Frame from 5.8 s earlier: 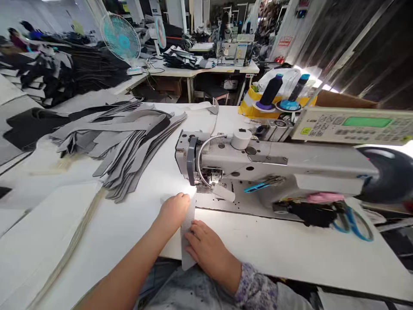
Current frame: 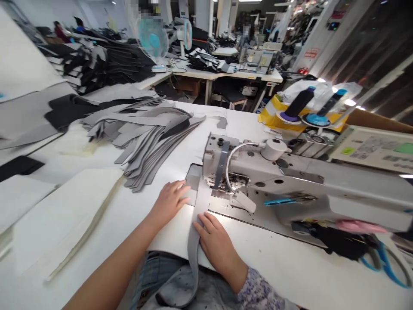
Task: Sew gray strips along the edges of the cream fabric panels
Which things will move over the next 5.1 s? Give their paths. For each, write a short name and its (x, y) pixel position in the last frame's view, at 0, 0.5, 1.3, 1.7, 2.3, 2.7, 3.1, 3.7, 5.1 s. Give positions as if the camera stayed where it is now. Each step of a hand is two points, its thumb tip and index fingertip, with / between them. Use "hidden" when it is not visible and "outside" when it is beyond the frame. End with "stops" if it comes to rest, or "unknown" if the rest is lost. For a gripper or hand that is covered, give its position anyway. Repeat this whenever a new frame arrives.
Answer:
gray fabric strip: (194, 241) (197, 226) (195, 231) (190, 246) (206, 188) (205, 188) (196, 257) (194, 256) (193, 244)
cream fabric panel: (68, 215) (68, 215) (60, 221) (71, 229) (174, 245) (175, 243) (176, 240) (175, 237) (181, 223)
left hand: (184, 195)/(185, 187) outside (47, 246)/(55, 248) (92, 227)/(106, 211) (196, 204)/(194, 191) (196, 195)/(196, 197) (198, 192)/(194, 197) (200, 190)/(195, 192) (204, 182)/(204, 181)
right hand: (202, 235)/(194, 223) (188, 276)/(179, 272) (196, 277)/(180, 277) (197, 258)/(185, 247) (200, 237)/(195, 236) (198, 231)/(196, 230) (199, 226)/(194, 224) (201, 223)/(196, 216) (204, 209)/(199, 206)

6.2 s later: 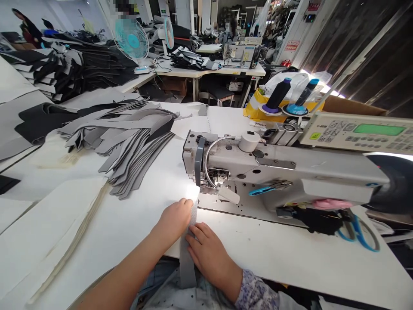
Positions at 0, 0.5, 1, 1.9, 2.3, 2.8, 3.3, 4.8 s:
gray fabric strip: (187, 245) (187, 242) (187, 235) (186, 227) (190, 209) (190, 209) (191, 205) hidden
cream fabric panel: (166, 185) (169, 179) (170, 174) (172, 165) (171, 164) (172, 162) (173, 160) (178, 143)
left hand: (181, 213)/(187, 214) (183, 210)/(187, 212) (178, 214)/(183, 217) (193, 197)/(196, 197) (190, 194)/(196, 193) (185, 200)/(193, 198) (188, 196)/(196, 194) (171, 163)/(172, 160)
right hand: (189, 247)/(186, 237) (188, 242)/(185, 231) (189, 247)/(185, 237) (183, 234)/(183, 217) (187, 229)/(186, 219) (187, 229)/(186, 218) (190, 220)/(188, 213) (197, 209)/(189, 204)

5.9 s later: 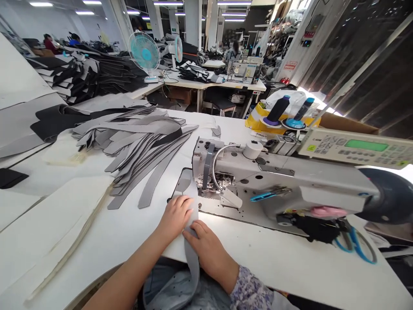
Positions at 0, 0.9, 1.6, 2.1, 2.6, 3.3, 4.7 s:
gray fabric strip: (192, 254) (190, 251) (187, 241) (183, 243) (183, 250) (183, 236) (195, 189)
cream fabric panel: (58, 226) (58, 226) (58, 226) (58, 226) (58, 226) (39, 236) (166, 251)
left hand: (189, 208)/(192, 201) (195, 199)/(201, 194) (195, 192)/(198, 190) (194, 194)/(197, 190) outside (42, 257)/(52, 248) (187, 203)/(182, 199)
right hand: (193, 242)/(183, 233) (197, 241)/(187, 230) (196, 230)/(185, 219) (195, 231)/(185, 216) (194, 236)/(184, 227) (170, 290)/(168, 280) (190, 233)/(186, 231)

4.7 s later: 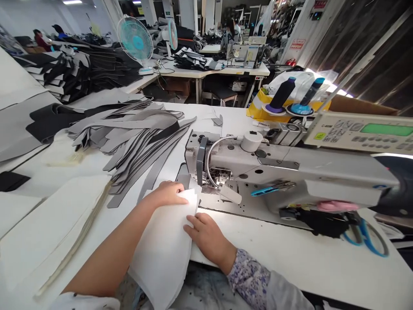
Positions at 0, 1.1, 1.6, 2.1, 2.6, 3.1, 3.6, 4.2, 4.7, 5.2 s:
gray fabric strip: (194, 185) (185, 256) (182, 254) (186, 245) (185, 251) (189, 248) (193, 242) (190, 227) (191, 221) (194, 204)
cream fabric panel: (166, 248) (167, 239) (166, 233) (169, 224) (166, 201) (170, 189) (173, 179) (174, 171) (173, 167) (174, 164)
left hand: (186, 200)/(181, 196) (190, 191)/(185, 190) unknown
right hand: (189, 230)/(185, 228) (194, 224)/(187, 221) (194, 218)/(187, 218) (195, 209)/(189, 208) (195, 218)/(192, 218) (190, 250)/(189, 243) (191, 239)/(188, 227) (188, 240)/(186, 225) (188, 233)/(187, 218) (191, 225)/(189, 214)

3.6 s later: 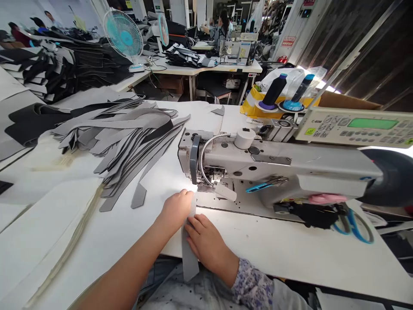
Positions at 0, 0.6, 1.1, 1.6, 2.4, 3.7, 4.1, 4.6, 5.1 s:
gray fabric strip: (189, 241) (186, 227) (187, 221) (190, 203) (190, 200) hidden hidden hidden hidden
cream fabric panel: (166, 179) (168, 171) (167, 166) (168, 163) (166, 160) hidden (173, 143) stops
gray fabric strip: (150, 168) (150, 168) (150, 168) (150, 168) (150, 168) (150, 168) (124, 175) (175, 276) (182, 258)
left hand: (182, 202)/(188, 203) (185, 197)/(186, 202) (187, 195)/(191, 195) stops
right hand: (187, 238)/(184, 227) (184, 240)/(182, 224) (184, 233)/(182, 218) (187, 224)/(185, 213) (191, 211)/(186, 210) (193, 208)/(187, 201) (193, 211)/(185, 204) (191, 243)/(180, 236) (197, 237)/(184, 228)

